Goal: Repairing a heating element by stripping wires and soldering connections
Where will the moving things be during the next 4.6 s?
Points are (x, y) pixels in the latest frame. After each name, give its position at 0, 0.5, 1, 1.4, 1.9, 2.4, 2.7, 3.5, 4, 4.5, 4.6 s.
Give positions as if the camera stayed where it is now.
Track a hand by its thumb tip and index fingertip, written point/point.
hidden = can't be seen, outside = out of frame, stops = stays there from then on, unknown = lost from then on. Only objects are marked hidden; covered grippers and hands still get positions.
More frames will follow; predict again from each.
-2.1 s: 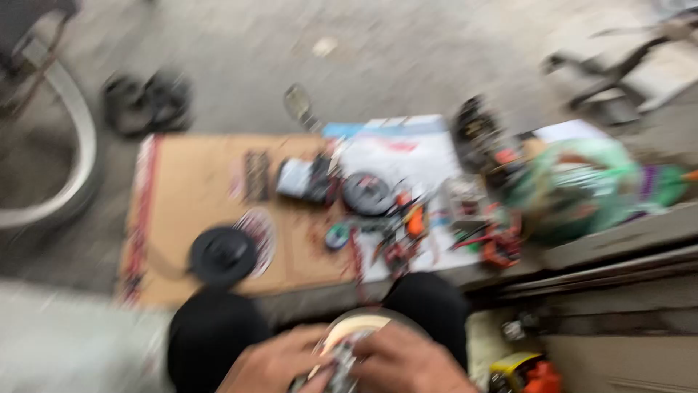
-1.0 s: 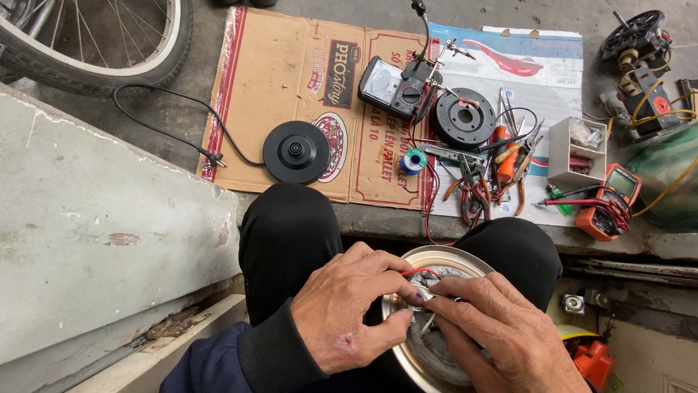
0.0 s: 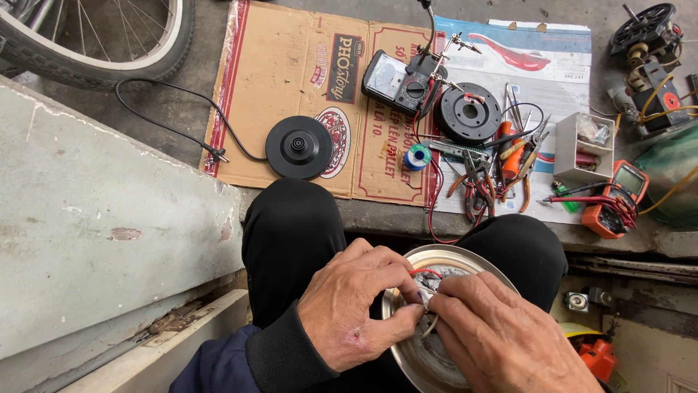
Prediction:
left hand: (419, 311)/(413, 304) (405, 319)/(411, 306) (404, 321)/(411, 310) (411, 321)/(420, 303) (419, 315)/(420, 302) (422, 314)/(416, 306) (422, 313)/(416, 305) (425, 306)/(442, 280) (431, 319)/(430, 297) (427, 314)/(423, 303) (426, 315)/(422, 304)
right hand: (435, 318)/(425, 302) (431, 315)/(422, 303) (431, 318)/(412, 298) (434, 321)/(426, 303) (440, 325)/(434, 312) (441, 333)/(435, 314) (434, 338)/(433, 314) (456, 323)/(449, 307) (454, 335)/(440, 310) (436, 329)/(436, 309) (437, 327)/(438, 310)

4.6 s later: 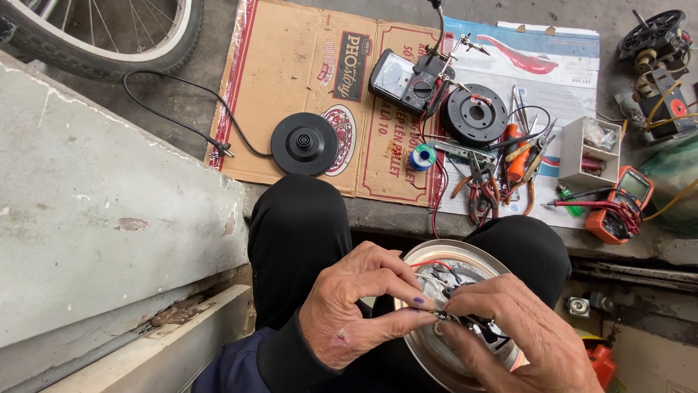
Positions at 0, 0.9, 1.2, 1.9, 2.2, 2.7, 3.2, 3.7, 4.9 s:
steel electric kettle with black handle: (459, 313) (462, 314) (466, 318) (461, 317) (453, 277) (421, 187) (430, 179) (425, 184) (432, 188)
left hand: (432, 314)/(428, 303) (435, 314)/(438, 291) (440, 305)/(448, 280) (405, 252)/(399, 266) (380, 156)/(405, 200) (381, 105)/(384, 146) (412, 157)/(403, 146) (395, 191)/(401, 180) (419, 207)/(416, 190)
right hand: (443, 327)/(444, 309) (450, 310)/(452, 308) (460, 303)/(460, 313) (467, 300)/(469, 312) (462, 272)/(462, 279) (421, 175)/(423, 169) (433, 177)/(427, 173) (426, 195)/(426, 193) (429, 192)/(428, 188)

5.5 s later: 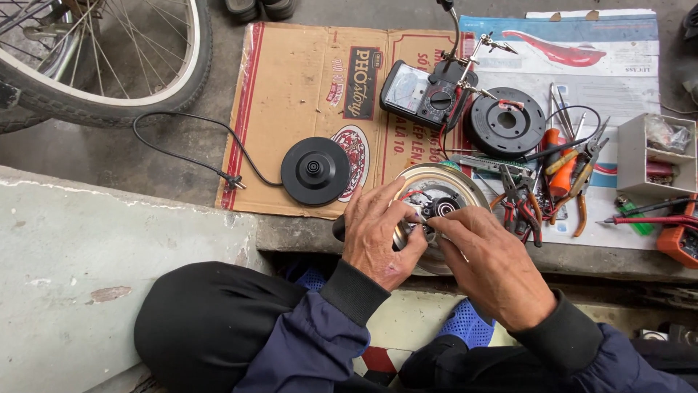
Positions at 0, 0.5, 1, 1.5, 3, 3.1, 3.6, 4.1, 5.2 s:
steel electric kettle with black handle: (436, 221) (436, 215) (437, 216) (444, 221) stops
left hand: (413, 231)/(412, 222) (413, 227)/(410, 219) (419, 227)/(415, 218) (421, 233)/(422, 225) (431, 234)/(433, 216) (433, 233)/(434, 217) (428, 222)/(427, 218) (430, 226)/(428, 220) (412, 229)/(425, 216)
right hand: (444, 240)/(431, 221) (445, 234)/(428, 221) (437, 234)/(432, 219) (437, 234)/(437, 231) (445, 231)/(446, 226) (446, 231)/(447, 228) (445, 226)/(447, 221) (450, 230)/(454, 229) (441, 228)/(444, 224)

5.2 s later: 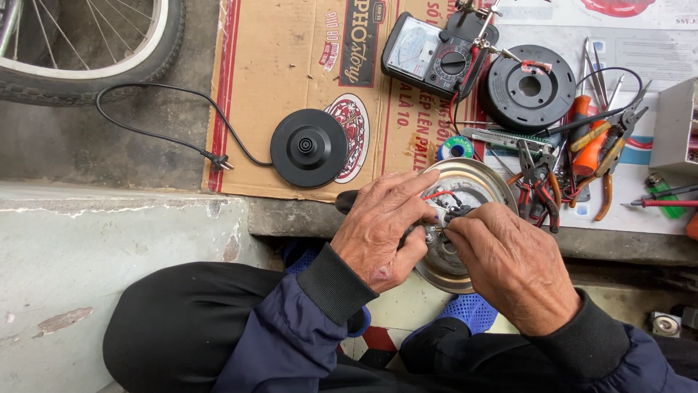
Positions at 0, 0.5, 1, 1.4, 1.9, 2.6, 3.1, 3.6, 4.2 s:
steel electric kettle with black handle: (458, 223) (459, 227) (460, 235) (451, 243) (441, 256) (434, 269) (423, 273) (417, 263) (415, 263)
left hand: (415, 234)/(431, 220) (420, 239)/(429, 224) (415, 232)/(414, 220) (407, 244)/(409, 226) (406, 252)/(409, 234) (408, 284)/(400, 259) (404, 280)/(394, 261) (392, 266)/(386, 257) (392, 265)/(391, 252)
right hand: (449, 233)/(453, 228) (448, 236)/(453, 231) (449, 236)/(454, 242) (440, 236)/(443, 251) (437, 252)/(435, 254) (428, 277)/(422, 267) (465, 263)/(462, 252) (461, 228)/(457, 206) (467, 240)/(466, 219)

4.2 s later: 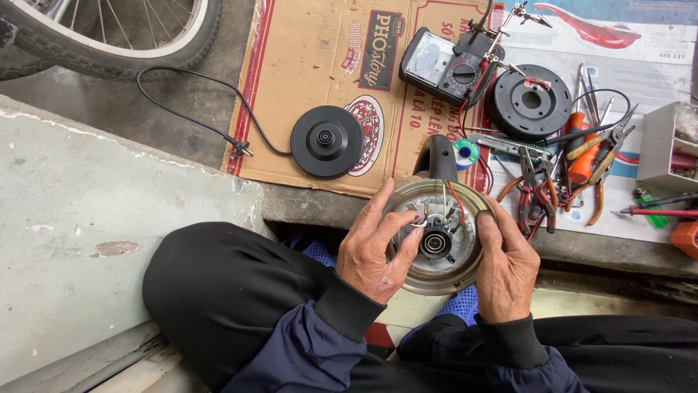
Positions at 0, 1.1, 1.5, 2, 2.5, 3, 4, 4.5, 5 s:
steel electric kettle with black handle: (436, 233) (440, 227) (444, 230) (448, 222) (453, 219) (443, 228) (425, 221) stops
red and black long-nose pliers: (534, 193) (534, 193) (534, 193) (534, 193) (541, 171) (691, 236) (439, 289) (455, 279) (453, 272)
left hand: (418, 229)/(418, 217) (425, 209)/(424, 202) (434, 210)/(431, 204) (432, 212)/(431, 200) (438, 211)/(436, 199) (430, 218)/(426, 213) (407, 221)/(406, 212) stops
right hand: (483, 216)/(482, 199) (476, 220)/(488, 226) (501, 217)/(489, 222) (617, 199)/(594, 204) (529, 191)/(545, 185) (639, 246)/(623, 232) (428, 294)/(398, 300) (443, 276)/(412, 293) (442, 266)/(417, 293)

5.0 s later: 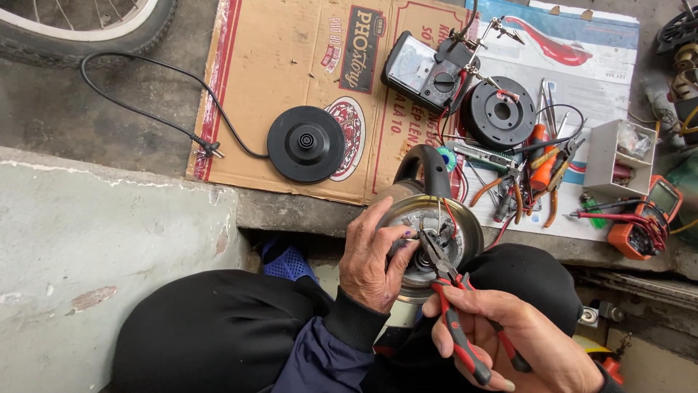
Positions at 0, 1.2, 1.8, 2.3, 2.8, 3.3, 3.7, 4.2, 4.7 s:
steel electric kettle with black handle: (426, 239) (430, 244) (442, 253) (449, 234) (443, 234) (440, 234) (440, 235) (446, 238) (447, 236)
red and black long-nose pliers: (458, 295) (511, 286) (519, 251) (506, 241) (500, 240) (494, 228) (495, 229) (490, 206) (480, 185)
left hand: (412, 240)/(407, 231) (420, 246)/(399, 201) (434, 251)/(420, 204) (431, 233)/(420, 188) (430, 232)/(416, 186) (427, 233)/(415, 188) (428, 233)/(413, 188) (436, 235)/(415, 190) (432, 236)/(403, 198)
right hand: (447, 289)/(423, 316) (487, 303)/(483, 344) (533, 272)/(513, 242) (516, 259)/(493, 226) (518, 258)/(500, 221) (528, 237)/(496, 212) (530, 238)/(498, 213) (485, 220)/(487, 210) (531, 198)/(526, 198)

